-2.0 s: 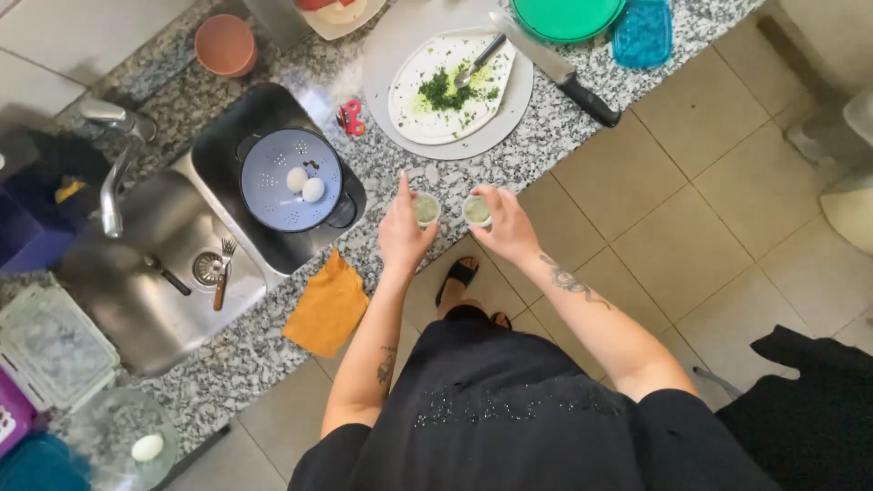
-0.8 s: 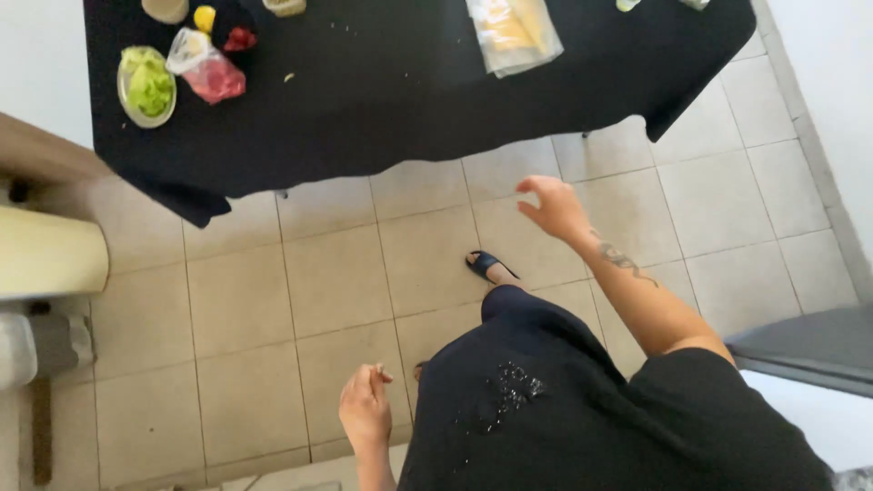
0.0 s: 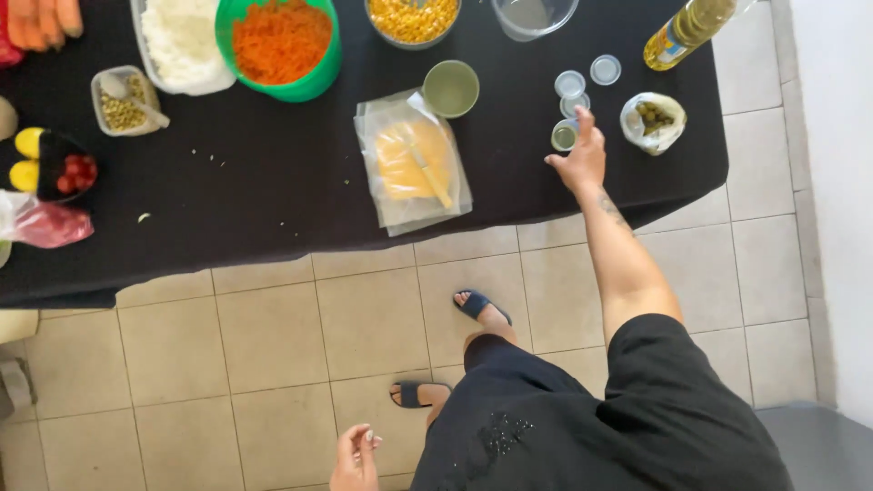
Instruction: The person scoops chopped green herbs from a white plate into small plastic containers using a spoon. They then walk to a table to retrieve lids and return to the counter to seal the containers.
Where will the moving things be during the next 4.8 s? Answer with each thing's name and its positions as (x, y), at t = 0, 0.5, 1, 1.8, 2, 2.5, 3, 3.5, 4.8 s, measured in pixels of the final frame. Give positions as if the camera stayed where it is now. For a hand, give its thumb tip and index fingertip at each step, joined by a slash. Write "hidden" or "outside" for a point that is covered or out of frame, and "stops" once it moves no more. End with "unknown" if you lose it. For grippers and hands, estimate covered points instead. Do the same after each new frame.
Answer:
small plastic sauce cup: (565, 135) (556, 132) (298, 356) outside outside outside stops
left hand: (366, 432)/(368, 427) (390, 428)/(391, 414) outside outside outside outside outside outside outside
right hand: (547, 159)/(576, 110) (554, 146)/(559, 109) (311, 362)/(266, 352) outside outside outside outside outside outside

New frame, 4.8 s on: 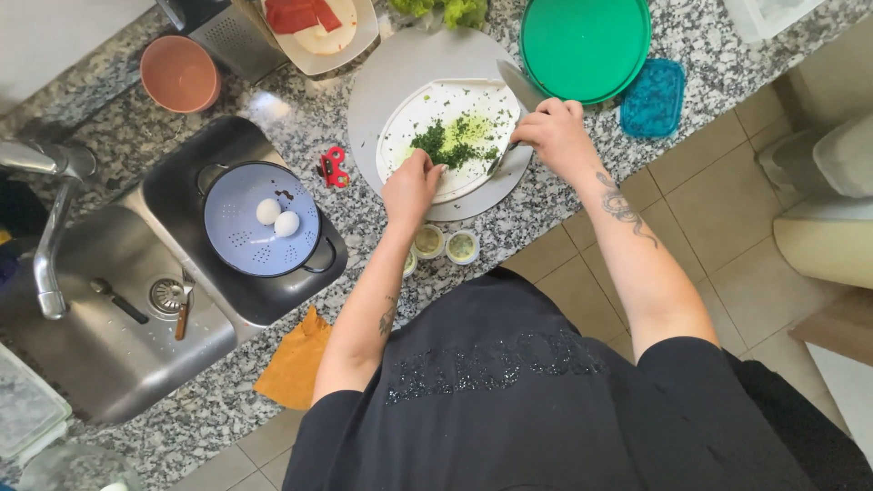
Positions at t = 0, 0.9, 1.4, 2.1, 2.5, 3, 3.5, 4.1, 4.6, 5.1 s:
metal spoon with black handle: (502, 154) (498, 145) (476, 168) (466, 173) (474, 166) (478, 204) (480, 260) (490, 234) (460, 133) (452, 154)
left hand: (446, 170)/(430, 172) (442, 189)/(429, 175) (431, 179)/(409, 150) (439, 163)/(433, 155) (414, 158)/(415, 146) (433, 192)/(438, 170) (445, 239)/(448, 227) (416, 217)/(417, 209) (420, 165)/(411, 145) (432, 154)/(422, 145)
right hand: (518, 135)/(519, 139) (514, 159)/(501, 147) (485, 177)/(479, 164) (471, 177)/(463, 166) (483, 173)/(475, 163) (491, 215)/(485, 204) (490, 271)/(484, 258) (502, 249)/(498, 236) (477, 142)/(463, 131) (465, 158)/(453, 149)

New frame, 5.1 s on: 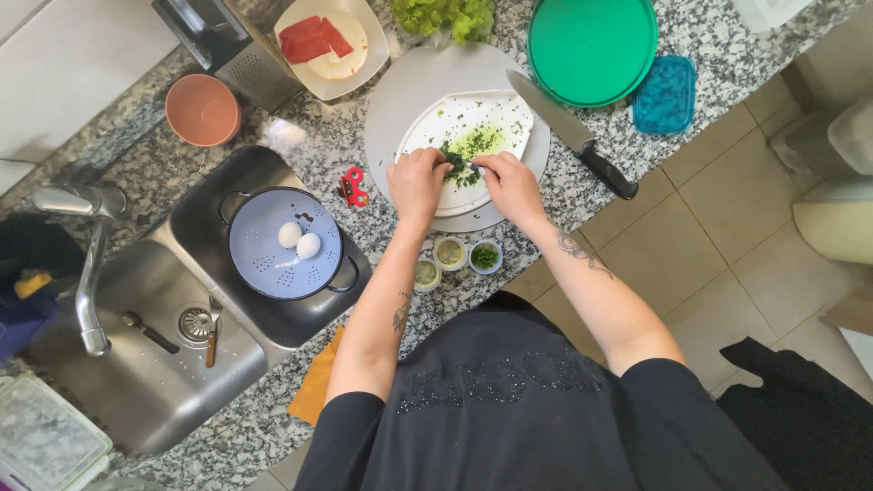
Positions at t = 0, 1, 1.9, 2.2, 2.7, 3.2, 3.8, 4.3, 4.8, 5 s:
metal spoon with black handle: (472, 165) (479, 248) (522, 141) (490, 160) (522, 135) (514, 151) (513, 162) (505, 183) (494, 136) (483, 150)
left hand: (452, 167)/(441, 159) (410, 205)/(409, 205) (420, 198)/(413, 182) (421, 186)/(414, 168) (419, 186)/(414, 169) (422, 196)/(415, 174) (425, 199)/(416, 178) (427, 197)/(416, 179) (427, 183)/(414, 152) (437, 174)/(436, 151)
right hand: (486, 169)/(473, 160) (493, 254)/(481, 244) (536, 159)/(526, 143) (507, 179)/(493, 165) (528, 155)/(522, 142) (513, 175)/(512, 165) (508, 189)/(511, 176) (504, 209)/(505, 198) (508, 150)/(501, 137) (501, 166)/(486, 154)

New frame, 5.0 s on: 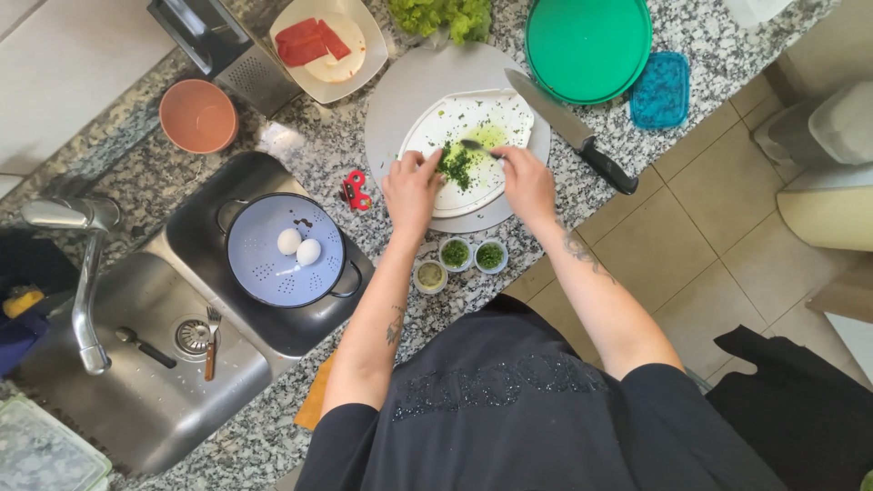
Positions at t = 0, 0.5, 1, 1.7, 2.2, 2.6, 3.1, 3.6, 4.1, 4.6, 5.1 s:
metal spoon with black handle: (487, 150) (473, 150) (485, 134) (480, 175) (490, 178) (493, 227) (482, 260) (495, 232) (492, 186) (497, 196) (527, 118)
left hand: (441, 176)/(440, 153) (430, 174)/(429, 167) (432, 183)/(422, 168) (460, 178)/(446, 172) (435, 179)/(432, 174) (415, 240)/(413, 240) (421, 272)/(420, 270) (413, 265)/(415, 265) (411, 225)/(413, 225) (414, 213)/(412, 211) (416, 211)/(414, 207)
right hand: (505, 165)/(490, 154) (493, 145)/(476, 144) (509, 129)/(493, 130) (496, 179)/(480, 172) (505, 184)/(492, 176) (509, 234)/(496, 224) (500, 266)/(487, 261) (511, 239)/(501, 229) (521, 187)/(505, 185) (520, 190)/(503, 192) (544, 129)/(534, 120)

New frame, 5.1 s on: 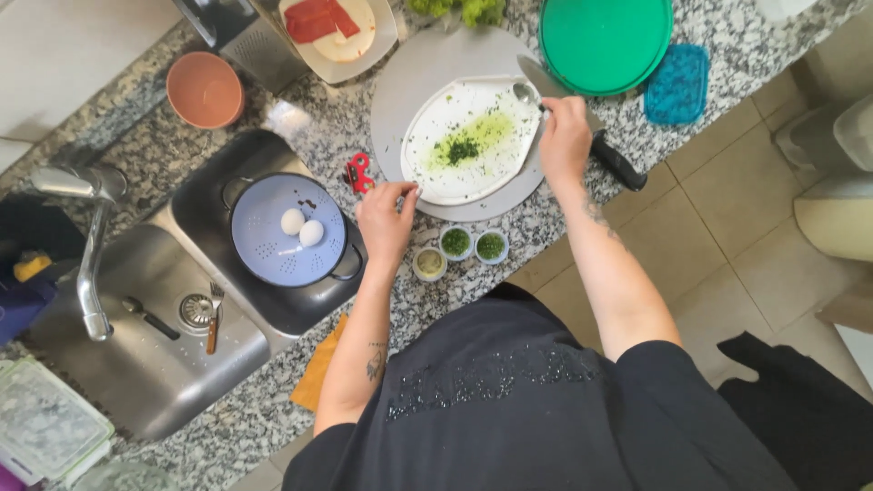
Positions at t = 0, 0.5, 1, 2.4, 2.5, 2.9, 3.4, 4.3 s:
metal spoon with black handle: (536, 102) (527, 108) (534, 132) (499, 146) (483, 149) (462, 162) (474, 182) (451, 272)
left hand: (418, 192)/(416, 188) (413, 192)/(412, 189) (410, 202)/(408, 200) (433, 163)/(428, 143) (439, 161)/(431, 140) (443, 158)/(433, 150) (424, 165)/(424, 154) (399, 241)/(395, 245)
right hand: (553, 114)/(543, 104) (544, 120)/(531, 111) (533, 157)/(532, 146) (513, 162)/(503, 149) (499, 167)/(488, 156) (474, 170)/(464, 160) (486, 190)/(476, 180) (475, 284)/(459, 276)

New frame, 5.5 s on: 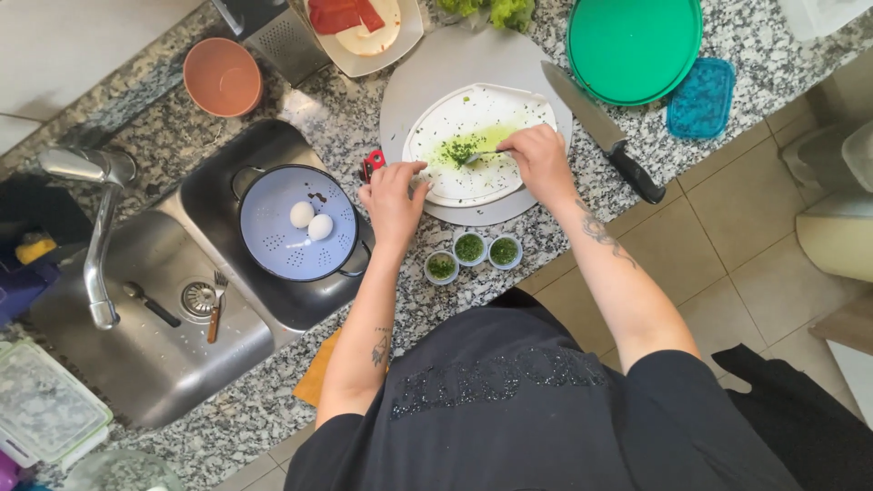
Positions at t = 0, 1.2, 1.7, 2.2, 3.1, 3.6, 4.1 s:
metal spoon with black handle: (490, 153) (482, 168) (473, 148) (476, 165) (480, 190) (454, 267) (460, 265)
left hand: (426, 183)/(424, 166) (457, 154)/(454, 151) (454, 173)/(438, 160) (454, 161)/(435, 158) (436, 170)/(425, 171) (395, 256)/(395, 255) (400, 273)/(400, 272)
right hand: (510, 148)/(498, 149) (490, 178)/(482, 165) (493, 156)/(476, 148) (493, 171)/(481, 159) (494, 198)/(485, 185) (488, 284)/(462, 271) (491, 288)/(472, 272)

